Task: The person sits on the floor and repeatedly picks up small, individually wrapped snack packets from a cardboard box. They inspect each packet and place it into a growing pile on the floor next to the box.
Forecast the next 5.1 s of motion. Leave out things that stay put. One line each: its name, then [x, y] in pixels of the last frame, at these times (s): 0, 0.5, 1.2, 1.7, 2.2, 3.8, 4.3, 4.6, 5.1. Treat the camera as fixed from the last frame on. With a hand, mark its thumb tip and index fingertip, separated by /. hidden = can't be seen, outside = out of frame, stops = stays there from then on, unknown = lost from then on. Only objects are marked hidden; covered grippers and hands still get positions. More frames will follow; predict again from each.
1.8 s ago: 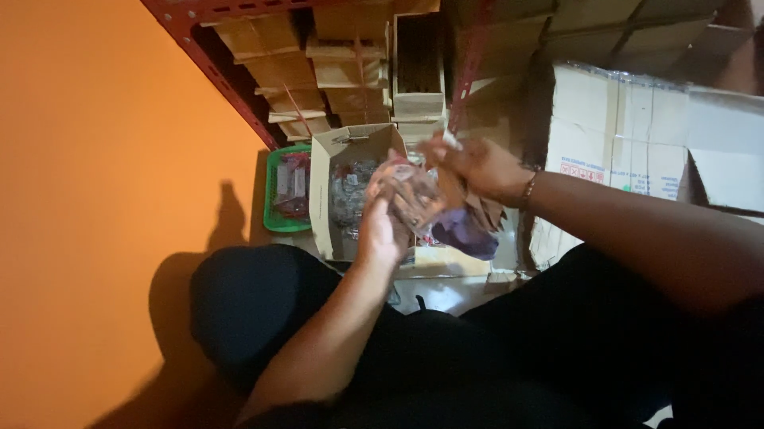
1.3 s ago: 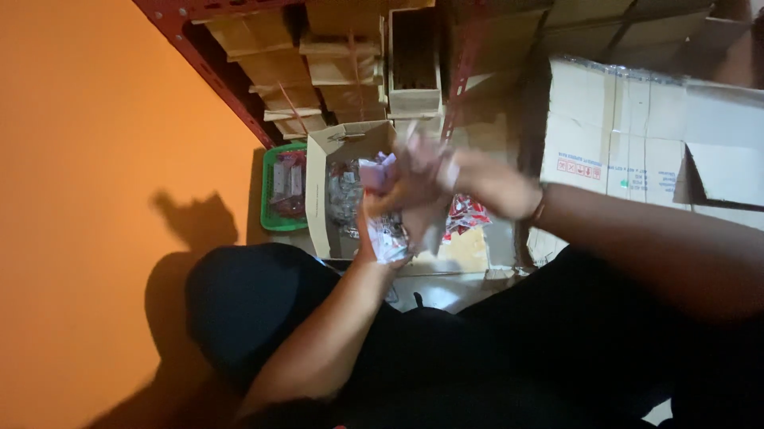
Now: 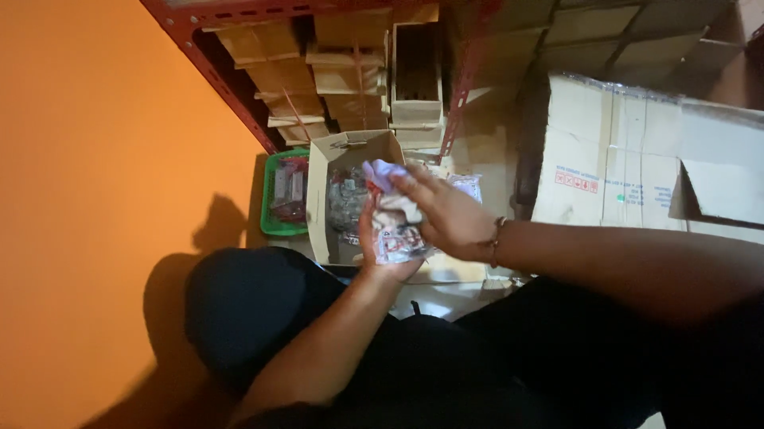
purple and brown wiping cloth: [394, 197] [399, 254] [396, 194] [427, 216] [453, 219] [432, 217] [475, 185] [469, 213] [449, 208]
clear plastic packet with red trim: [395, 232] [394, 230] [391, 228] [401, 192] [399, 185] [389, 176] [451, 164] [448, 190] [441, 194]
left hand: [369, 189]/[400, 182] [399, 206]/[431, 204] [362, 194]/[382, 195] [380, 187]/[393, 177] [387, 189]/[372, 177] [383, 185]/[378, 176] [378, 184]/[382, 190] [375, 188]/[374, 195] [386, 217]/[376, 217]
right hand: [431, 216]/[390, 173] [415, 280]/[372, 267] [425, 221]/[394, 179] [402, 224]/[403, 179] [419, 194]/[442, 197] [417, 203]/[448, 198] [467, 160]/[471, 161] [474, 205]/[475, 205] [439, 216]/[445, 205]

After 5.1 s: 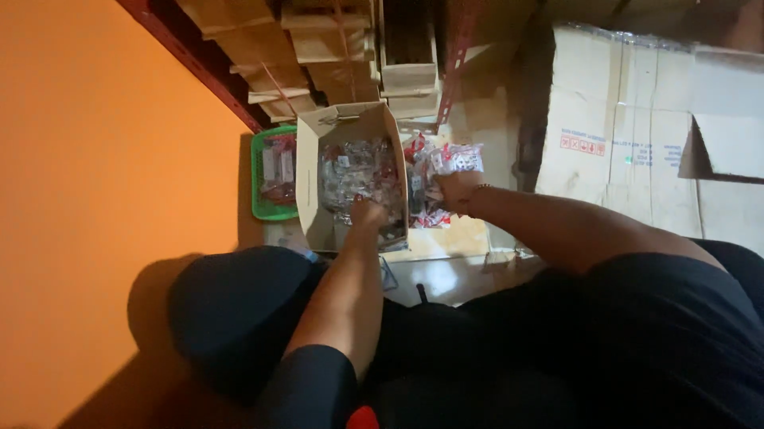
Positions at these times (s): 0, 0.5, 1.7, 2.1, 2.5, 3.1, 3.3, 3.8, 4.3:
purple and brown wiping cloth: [446, 193] [478, 192] [498, 171] [501, 166] [494, 170] [488, 140] [454, 118] [387, 189] [395, 182]
clear plastic packet with red trim: hidden hidden hidden hidden [360, 168] [355, 176] [385, 173] hidden hidden
left hand: [381, 202]/[371, 203] [333, 189]/[337, 187] [342, 195]/[339, 194] [355, 206]/[342, 200] [349, 170]/[331, 165] [333, 169]/[343, 172] [377, 167]/[379, 166] [369, 145]/[400, 139] [408, 179]/[410, 162]
right hand: [436, 203]/[442, 189] [477, 189]/[483, 186] [486, 179]/[508, 178] [493, 153]/[492, 150] [500, 178]/[502, 177] [493, 144]/[502, 140] [458, 137]/[460, 121] [441, 259]/[397, 225] [412, 181]/[424, 141]

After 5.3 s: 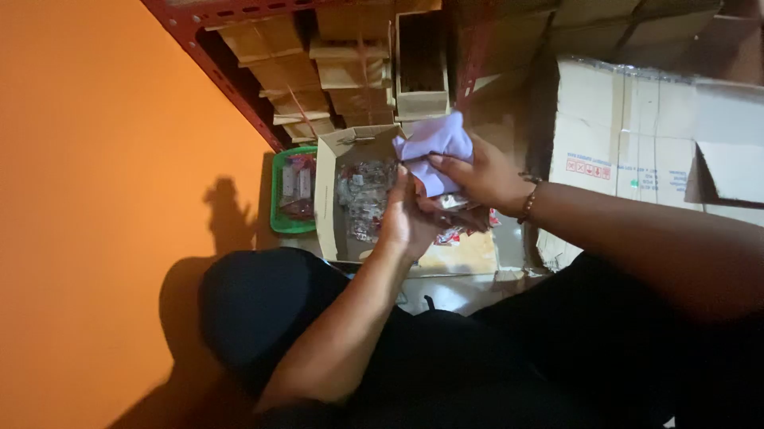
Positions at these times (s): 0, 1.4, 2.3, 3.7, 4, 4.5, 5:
purple and brown wiping cloth: [437, 160] [416, 180] [428, 166] [432, 160] [459, 125] [405, 203] [418, 243]
clear plastic packet with red trim: [427, 200] hidden hidden [412, 185] [400, 182] [396, 163] [380, 191]
left hand: [400, 161]/[432, 164] [406, 157]/[399, 160] [426, 191]/[426, 168] [394, 159]/[417, 156] [371, 162]/[392, 160] [395, 188]/[419, 182] [380, 187]/[419, 146]
right hand: [432, 166]/[446, 152] [427, 206]/[426, 163] [445, 142]/[446, 147] [437, 167]/[446, 151] [459, 133]/[457, 106] [428, 241]/[401, 206] [429, 250]/[386, 232]

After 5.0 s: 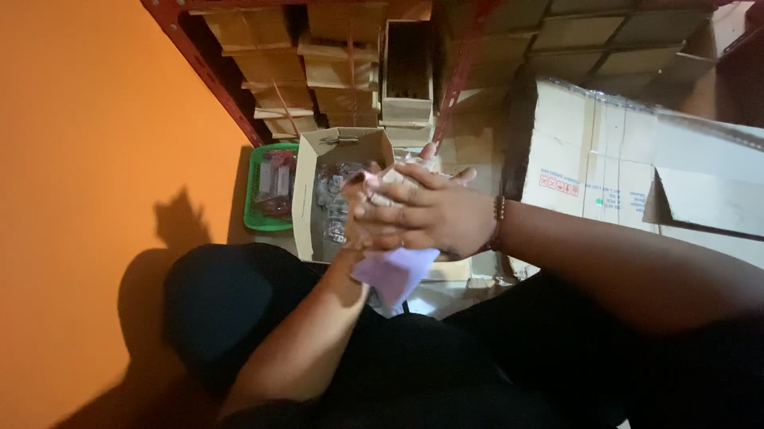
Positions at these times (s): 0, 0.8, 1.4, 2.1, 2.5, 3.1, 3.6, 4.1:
purple and brown wiping cloth: [395, 250] [409, 164] [428, 145] [462, 195] [485, 197] [452, 192] [479, 197] [502, 197]
clear plastic packet with red trim: [359, 197] [370, 190] [399, 178] [444, 215] [446, 201] [421, 204] stops
left hand: [360, 193]/[400, 154] [341, 168]/[357, 163] [379, 166]/[385, 157] [428, 221]/[434, 203] [403, 222]/[400, 220] [371, 251]/[362, 247] [365, 247]/[370, 245] [354, 224]/[357, 230]
right hand: [406, 258]/[364, 238] [409, 179]/[406, 179] [405, 176]/[434, 188] [473, 219]/[453, 198] [494, 222]/[499, 214] [453, 215]/[463, 209] [476, 203]/[472, 201] [484, 203]/[493, 212]

